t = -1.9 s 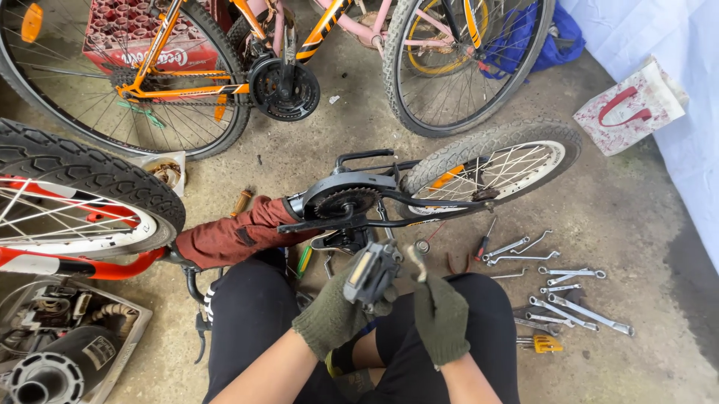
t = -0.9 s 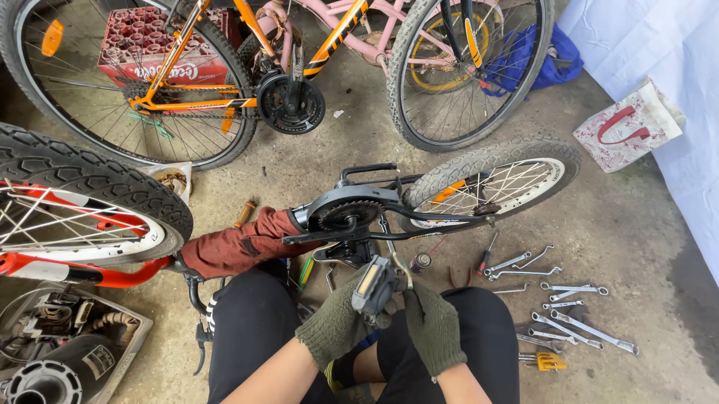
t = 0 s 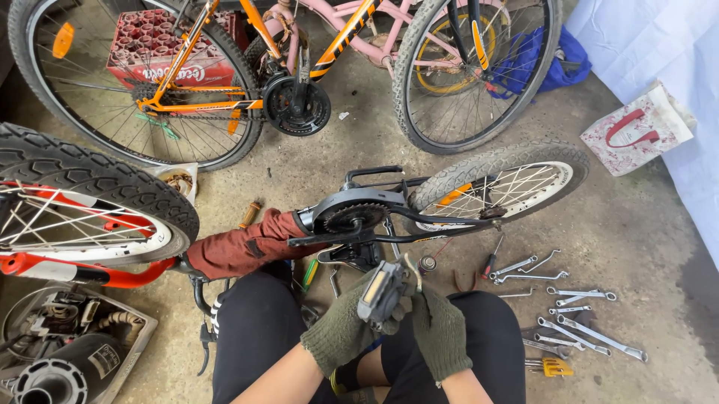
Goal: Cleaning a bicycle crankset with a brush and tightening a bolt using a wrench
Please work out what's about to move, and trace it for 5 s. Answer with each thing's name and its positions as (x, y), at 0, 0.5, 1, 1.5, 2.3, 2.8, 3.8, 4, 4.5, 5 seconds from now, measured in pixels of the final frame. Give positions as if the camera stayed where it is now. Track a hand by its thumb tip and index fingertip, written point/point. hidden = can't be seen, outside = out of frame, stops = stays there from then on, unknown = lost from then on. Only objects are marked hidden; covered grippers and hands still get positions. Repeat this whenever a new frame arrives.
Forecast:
left hand: (383, 275)/(408, 276) (380, 274)/(406, 273) (384, 277)/(405, 266) (388, 280)/(408, 268) (384, 274)/(410, 269) (392, 281)/(405, 262) (389, 280)/(401, 257) stops

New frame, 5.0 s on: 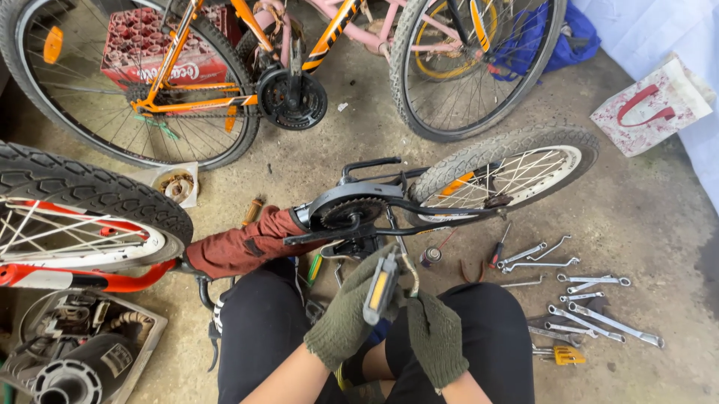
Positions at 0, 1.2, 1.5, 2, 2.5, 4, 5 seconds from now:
grey bicycle pedal with amber reflectors: (381, 288) (368, 271) (363, 268) (367, 269) (379, 284) (389, 312) (380, 321)
small toothbrush-style cleaning brush: (415, 282) (403, 280) (397, 290) (400, 276) (406, 266) (398, 270) (409, 289)
left hand: (390, 279)/(402, 250) (368, 267)/(358, 230) (364, 262)/(350, 229) (364, 262)/(349, 227) (378, 284)/(370, 244) (391, 305)/(394, 268) (384, 312)/(389, 275)
right hand: (410, 305)/(412, 293) (399, 312)/(401, 303) (395, 327)/(398, 315) (392, 314)/(397, 299) (408, 307)/(408, 286) (399, 307)/(401, 283) (416, 315)/(418, 295)

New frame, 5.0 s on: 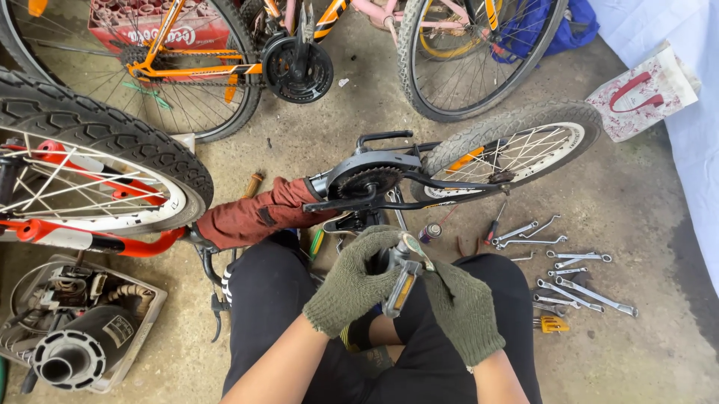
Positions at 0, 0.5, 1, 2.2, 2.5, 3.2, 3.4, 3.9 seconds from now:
small toothbrush-style cleaning brush: (424, 257) (431, 257) (427, 251) (433, 249) (417, 247) (421, 251) (424, 241) (428, 248)
left hand: (404, 276)/(409, 241) (402, 272)/(404, 235) (404, 277)/(411, 242) (404, 272)/(400, 237) (403, 270)/(405, 242) (407, 263)/(409, 237) (412, 266)/(418, 238) (406, 262)/(413, 233)
right hand: (430, 282)/(432, 263) (439, 277)/(442, 262) (433, 271)/(435, 257) (422, 277)/(421, 265) (417, 275)/(418, 256) (423, 270)/(421, 262) (422, 265)/(424, 254) (426, 263)/(426, 251)

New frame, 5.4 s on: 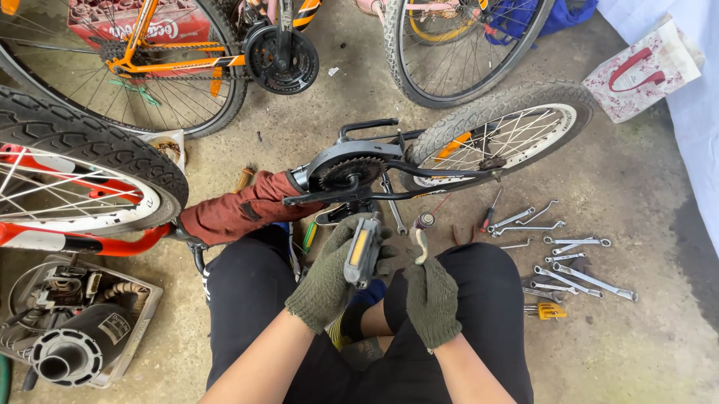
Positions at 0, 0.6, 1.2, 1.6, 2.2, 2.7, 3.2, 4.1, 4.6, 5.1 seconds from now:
grey bicycle pedal with amber reflectors: (362, 251) (365, 255) (369, 260) (378, 259) (385, 270) (387, 272) (383, 267) (389, 280) (375, 268) (374, 272)
small toothbrush-style cleaning brush: (424, 250) (405, 251) (406, 246) (405, 246) (413, 238) (419, 242) (417, 256) (421, 249) (411, 255) (398, 253)
left hand: (376, 244)/(383, 223) (378, 241)/(393, 229) (376, 239)/(398, 238) (379, 247)/(389, 225) (388, 257)/(396, 239) (397, 259)/(396, 230) (383, 257)/(399, 239) (388, 273)/(399, 245) (389, 253)/(386, 227) (382, 252)/(382, 232)
right hand: (412, 268)/(410, 256) (407, 268)/(408, 251) (403, 270)/(406, 248) (401, 267)/(404, 251) (407, 255)/(409, 251) (409, 255)/(407, 254) (406, 258)/(412, 263) (409, 266)/(405, 250) (406, 260)/(404, 259) (393, 261)/(393, 277)

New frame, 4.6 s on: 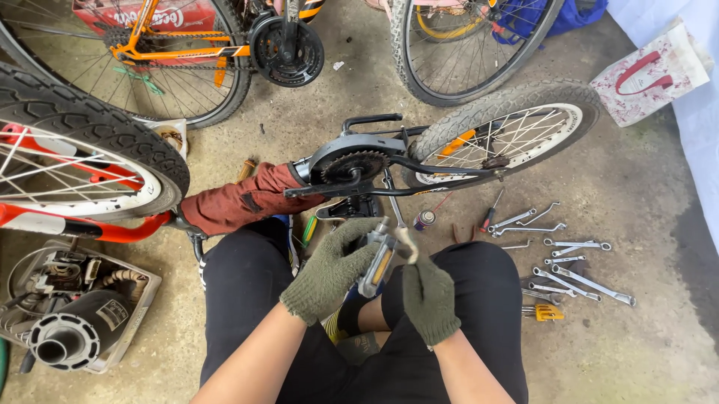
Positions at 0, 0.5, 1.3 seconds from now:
grey bicycle pedal with amber reflectors: (377, 263) (376, 267) (393, 254)
left hand: (392, 248)/(390, 223) (386, 247)/(386, 227) (381, 259)/(391, 222)
right hand: (409, 256)/(407, 255) (395, 257)/(395, 272) (382, 280)/(391, 266)

